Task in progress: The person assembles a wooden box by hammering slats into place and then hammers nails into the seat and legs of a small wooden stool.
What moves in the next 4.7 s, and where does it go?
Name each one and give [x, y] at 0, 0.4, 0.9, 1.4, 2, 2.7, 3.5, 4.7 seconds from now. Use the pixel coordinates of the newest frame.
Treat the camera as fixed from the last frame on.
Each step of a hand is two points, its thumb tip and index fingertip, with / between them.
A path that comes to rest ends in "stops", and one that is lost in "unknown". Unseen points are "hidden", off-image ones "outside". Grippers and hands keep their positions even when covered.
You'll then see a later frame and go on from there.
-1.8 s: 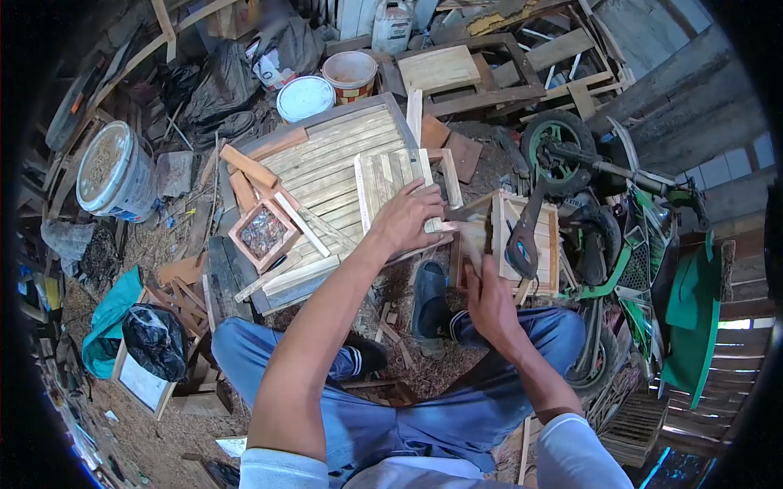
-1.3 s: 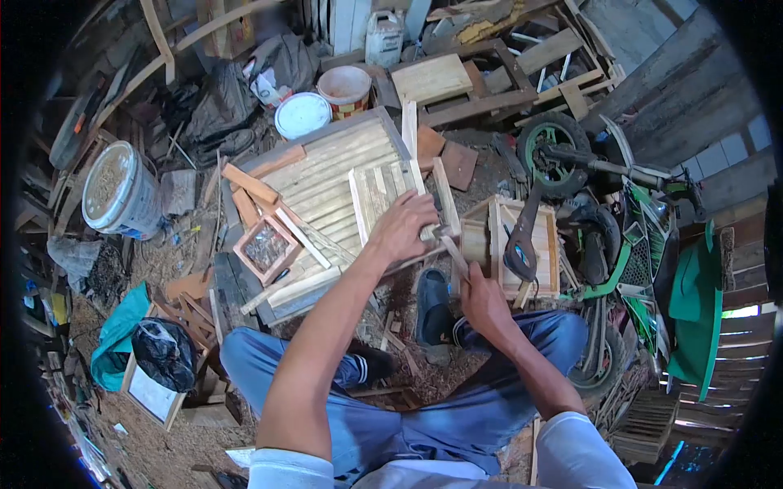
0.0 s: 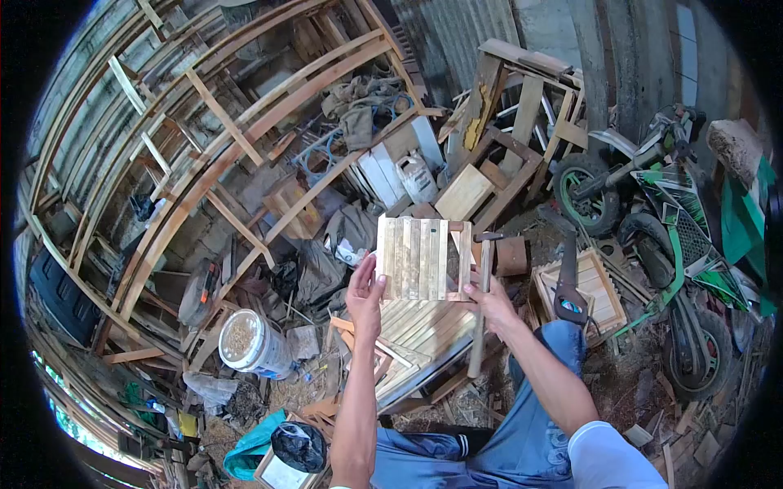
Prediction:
slatted wooden box panel: [422, 258] [384, 261] [354, 281] [355, 285] [395, 297] [402, 311] [390, 309] [359, 342]
wooden-handled hammer: [482, 300] [442, 305] [433, 303] [425, 310] [444, 319] [452, 325] [454, 334] [452, 333]
left hand: [382, 278]/[367, 258] [382, 298]/[370, 293] [339, 309]/[329, 298] [326, 311]/[319, 298] [390, 343]/[371, 328] [405, 351]/[401, 338] [385, 341]/[383, 331] [344, 347]/[335, 342]
right hand: [463, 284]/[469, 267] [425, 292]/[430, 274] [415, 287]/[414, 273] [403, 296]/[401, 285] [423, 301]/[426, 299] [434, 320]/[447, 309] [435, 317]/[437, 307] [440, 333]/[455, 316]

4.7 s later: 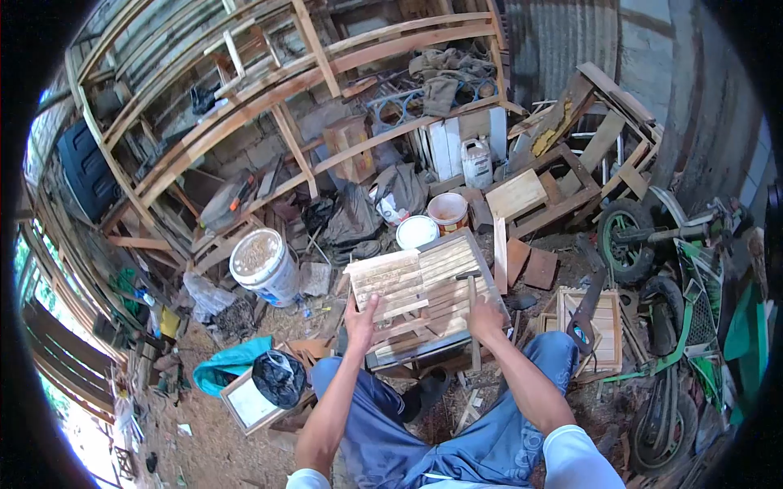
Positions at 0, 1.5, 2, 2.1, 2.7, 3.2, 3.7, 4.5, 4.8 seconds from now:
slatted wooden box panel: [390, 295] [431, 311] [428, 309] [423, 303] [405, 291] [441, 291] [466, 285] [464, 286] [460, 289]
wooden-handled hammer: [473, 317] [461, 281] [468, 281] [468, 281] hidden hidden [421, 284] [411, 290] [407, 292]
left hand: [375, 295]/[365, 287] [404, 306]/[404, 306] [398, 302]/[399, 301] [391, 300]/[394, 298] [372, 291]/[381, 290] [406, 288]/[413, 289] [447, 328]/[432, 306] [416, 332]/[406, 312] [410, 331]/[399, 313]
right hand: [464, 313]/[482, 303] [457, 324]/[462, 316] [479, 320]/[487, 311] [484, 317]/[492, 310] [438, 323]/[445, 320] [474, 303]/[475, 301] [490, 296]/[488, 292] [489, 306]/[493, 296] [460, 309]/[460, 299]

